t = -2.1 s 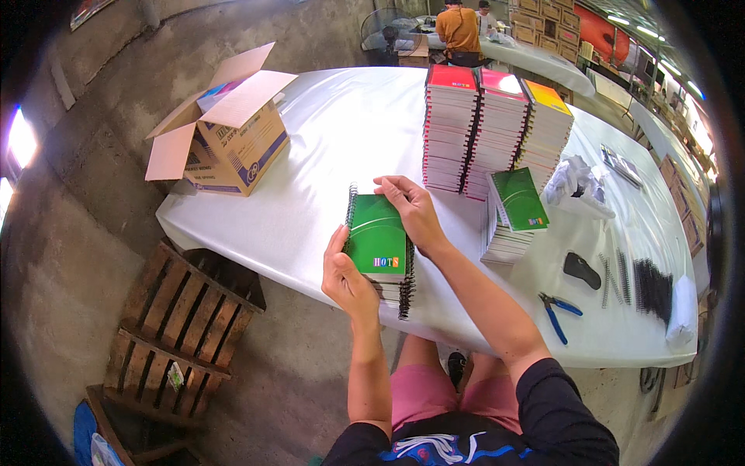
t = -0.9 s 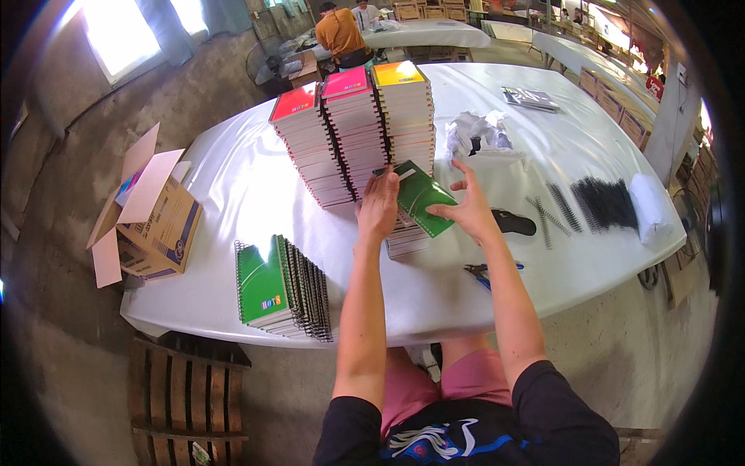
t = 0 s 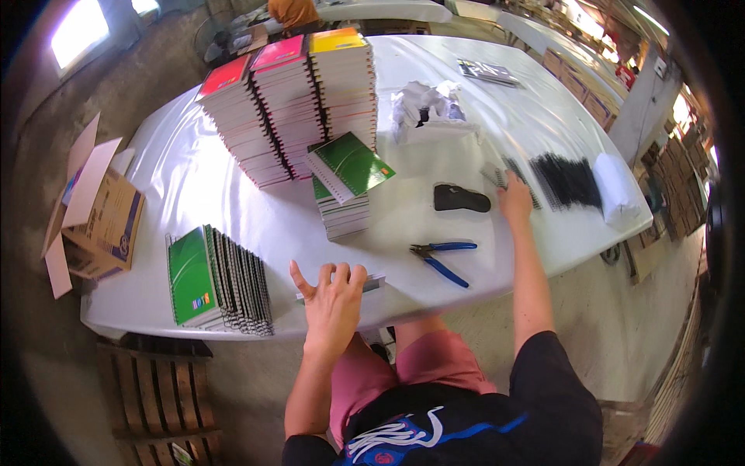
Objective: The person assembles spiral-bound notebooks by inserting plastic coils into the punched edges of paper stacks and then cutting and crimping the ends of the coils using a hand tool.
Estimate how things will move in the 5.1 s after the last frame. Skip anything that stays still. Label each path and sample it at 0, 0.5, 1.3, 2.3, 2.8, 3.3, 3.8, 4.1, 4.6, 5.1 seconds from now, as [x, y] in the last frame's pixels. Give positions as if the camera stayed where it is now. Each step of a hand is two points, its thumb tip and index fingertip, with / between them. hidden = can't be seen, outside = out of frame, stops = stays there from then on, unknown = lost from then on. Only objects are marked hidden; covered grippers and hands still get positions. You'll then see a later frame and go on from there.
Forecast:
green spiral notebook: [346, 288] [342, 290] [348, 287] [357, 285] [360, 286] [361, 283] [367, 282] [364, 287] [346, 271] [321, 267]
black rubber pad: [462, 199] [462, 199] [462, 199] [450, 202] [393, 263] [406, 266] [347, 259] [367, 240] [463, 204] [463, 204]
blue-handled cutting pliers: [439, 257] [439, 257] [439, 257] [439, 257] [439, 257] [439, 257] [439, 257] [439, 257] [431, 264] [340, 309]
black plastic spiral coil: [498, 181] [460, 249] [407, 271] [424, 286] [407, 282] [397, 282] [378, 277] [372, 277] [353, 262] [331, 262]
left hand: [344, 291]/[356, 279] [394, 278]/[356, 278] [396, 279]/[362, 276] [393, 288]/[353, 277] [389, 291]/[354, 275] [385, 283]/[335, 265] [385, 281]/[325, 262] [363, 276]/[327, 266] [340, 283]/[323, 270] [332, 292]/[320, 278]
right hand: [503, 190]/[507, 167] [455, 240]/[449, 203] [402, 278]/[392, 269] [465, 217]/[451, 200] [413, 272]/[407, 268] [406, 267]/[385, 256] [374, 256]/[349, 252] [399, 240]/[373, 232] [440, 272]/[439, 245] [366, 326]/[347, 302]

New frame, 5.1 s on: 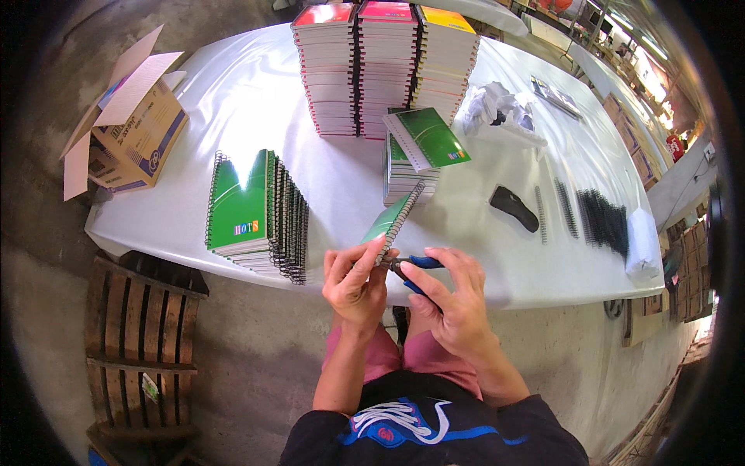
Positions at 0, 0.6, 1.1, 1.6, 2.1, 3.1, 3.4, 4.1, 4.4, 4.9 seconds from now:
green spiral notebook: [390, 224] [389, 230] [286, 171] [233, 222] [249, 195] [240, 199] stops
green spiral notebook: [428, 139] [428, 139] [428, 139] [428, 139] [428, 139] [448, 132] [408, 223] [392, 258] stops
blue-handled cutting pliers: [410, 269] [480, 253] [494, 249] stops
black plastic spiral coil: [400, 221] [392, 214] [269, 164] [277, 220] [285, 191] hidden hidden hidden hidden hidden
black plastic spiral coil: [541, 214] [541, 214] [541, 214] [541, 214] [541, 214] [541, 214] [541, 214] [531, 237] [449, 253] [451, 261]
left hand: [384, 254]/[382, 235] [356, 251]/[314, 235] [217, 286]/[176, 256] [197, 260]/[201, 223] [200, 241]/[219, 208] [437, 242]/[394, 201] [389, 227]/[383, 210] [432, 257]/[410, 253] [437, 258]/[421, 247] [439, 261]/[418, 244]
right hand: [412, 296]/[405, 267] [475, 264]/[480, 242] [351, 144]/[364, 89] [212, 207]/[173, 182] [277, 128]/[256, 155] [450, 138]/[464, 138] [468, 235]/[484, 194] [520, 222]/[511, 199] [459, 257]/[448, 244] [454, 266]/[441, 252]

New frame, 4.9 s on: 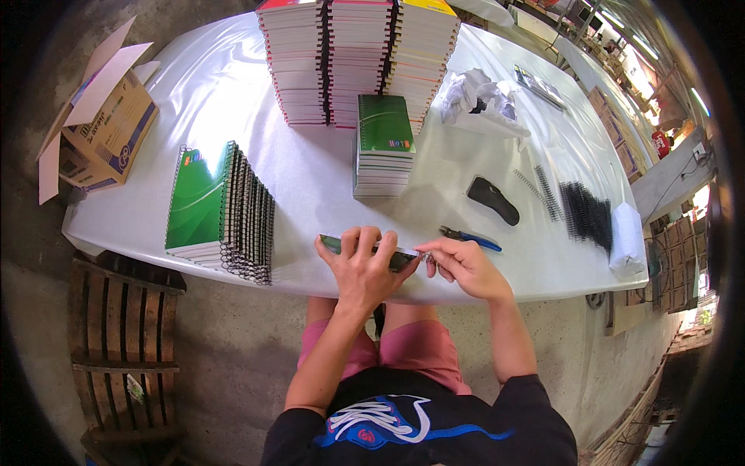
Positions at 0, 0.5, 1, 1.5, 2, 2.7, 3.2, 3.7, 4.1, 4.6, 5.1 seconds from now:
green spiral notebook: [367, 252] [370, 249] [370, 248] [374, 248] [374, 252] [376, 255] [366, 248] [387, 257] [385, 241] [386, 223] [365, 218]
black rubber pad: [494, 200] [494, 200] [494, 200] [494, 200] [429, 260] [416, 231] [413, 252] [394, 217] [468, 198] stops
blue-handled cutting pliers: [468, 239] [468, 239] [468, 239] [468, 239] [468, 239] [468, 239] [468, 239] [468, 239] [458, 245] [412, 276] [409, 305]
black plastic spiral coil: [426, 257] [442, 278] [445, 274] [447, 271] [453, 273] [426, 266] [439, 272] [398, 250] [390, 234] [396, 222] [388, 216]
left hand: [413, 257]/[390, 239] [408, 264]/[384, 240] [408, 261]/[382, 242] [411, 265]/[382, 247] [404, 271]/[374, 255] [404, 269]/[369, 246] [398, 262]/[345, 226] [389, 255]/[347, 226] [366, 238]/[354, 227] [385, 246]/[371, 238] [376, 253]/[375, 246]
right hand: [428, 263]/[415, 247] [453, 235]/[447, 219] [461, 229]/[468, 200] [469, 221]/[461, 199] [432, 255]/[422, 247] [419, 244]/[407, 232] [398, 239]/[381, 226] [419, 219]/[402, 205] [466, 260]/[474, 229] [408, 299]/[412, 264] [418, 307]/[401, 280]

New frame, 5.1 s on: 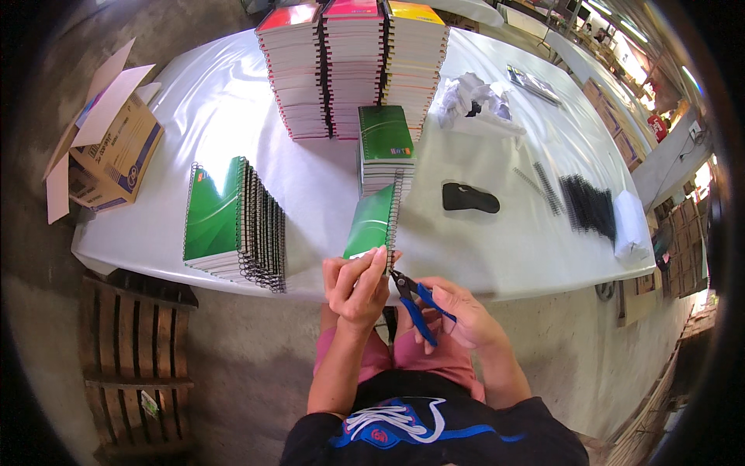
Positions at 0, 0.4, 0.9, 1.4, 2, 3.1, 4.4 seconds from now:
green spiral notebook: [372, 225] [376, 243] [207, 198] [209, 210] stops
green spiral notebook: [385, 134] [385, 134] [385, 134] [385, 134] [421, 121] [371, 255] [384, 254]
black rubber pad: [469, 198] [469, 198] [469, 198] [469, 198] [469, 198] [469, 198] [471, 246]
blue-handled cutting pliers: [418, 303] [472, 244] [467, 249] stops
black plastic spiral coil: [393, 221] [378, 225] [175, 201] [187, 211] hidden hidden hidden
black plastic spiral coil: [531, 185] [531, 185] [531, 185] [531, 185] hidden [434, 245] [448, 266]
left hand: [385, 257]/[383, 250] [345, 277]/[306, 273] [184, 231]/[174, 234] [172, 259]/[172, 228] [351, 234]/[306, 192] [411, 252]/[386, 246] [417, 265]/[387, 245]
right hand: [427, 306]/[410, 281] [467, 254]/[475, 232] [204, 160]/[199, 138] [240, 146]/[246, 130] [424, 138]/[444, 133] [436, 249]/[425, 237] [465, 254]/[461, 250]

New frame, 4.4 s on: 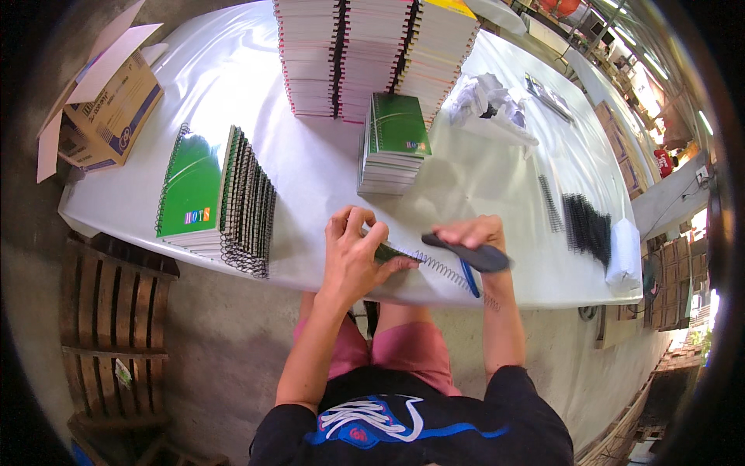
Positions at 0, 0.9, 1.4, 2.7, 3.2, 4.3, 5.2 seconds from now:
green spiral notebook: [376, 248] [384, 248] [398, 252] [374, 217] [365, 214] [187, 203] [191, 182]
black rubber pad: [469, 252] [389, 233] [380, 224] [487, 204] stops
blue-handled cutting pliers: [468, 274] [468, 274] [468, 274] [395, 267] [444, 256] [484, 256] [484, 256]
black plastic spiral coil: [443, 270] [420, 258] [411, 248] [380, 209] [357, 210] [220, 214] [224, 175]
left hand: [409, 264]/[380, 239] [403, 255]/[354, 212] [403, 261]/[354, 208] [364, 241]/[353, 223] [346, 240]/[313, 238] [145, 245]/[157, 200] [124, 349]/[102, 301]
right hand: [462, 259]/[459, 255] [421, 237]/[407, 223] [406, 229]/[383, 215] [387, 293]/[388, 255] [440, 269]/[444, 243] [171, 177]/[136, 154] [398, 110]/[422, 107]

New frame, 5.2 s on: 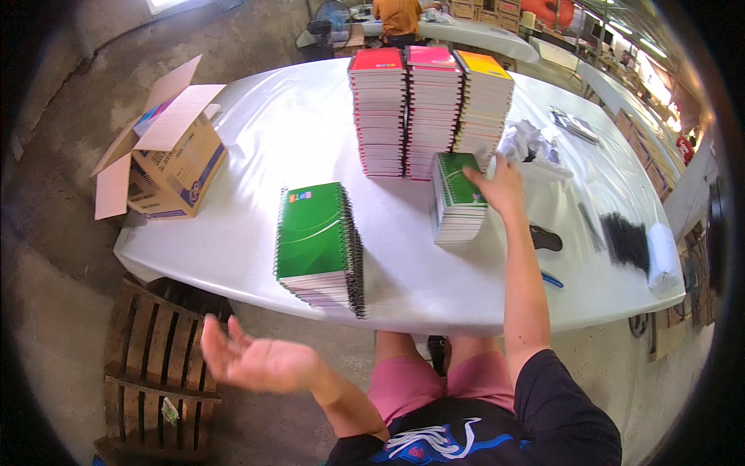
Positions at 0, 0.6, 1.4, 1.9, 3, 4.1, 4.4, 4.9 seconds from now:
green spiral notebook: [461, 178] [455, 275] [442, 295] [445, 291] [454, 296] [452, 295] [461, 292] [466, 295]
black rubber pad: [544, 239] [544, 239] [544, 239] [544, 239] [535, 236] [482, 279] [507, 275] [443, 280]
black plastic spiral coil: hidden [594, 222] [508, 280] [495, 292] [516, 299] [501, 303] [495, 290] [475, 287]
left hand: [238, 377]/[210, 333] [441, 281]/[442, 268] [479, 296]/[461, 284] [481, 297]/[468, 276] [482, 308]/[456, 294] [477, 306]/[446, 287] [474, 298]/[429, 267] [471, 297]/[422, 264]
right hand: [460, 167]/[477, 161] [521, 248]/[523, 231] [514, 287]/[501, 265] [492, 297]/[483, 291] [546, 250]/[534, 236] [497, 281]/[485, 271] [486, 281]/[475, 271] [467, 273]/[446, 262]

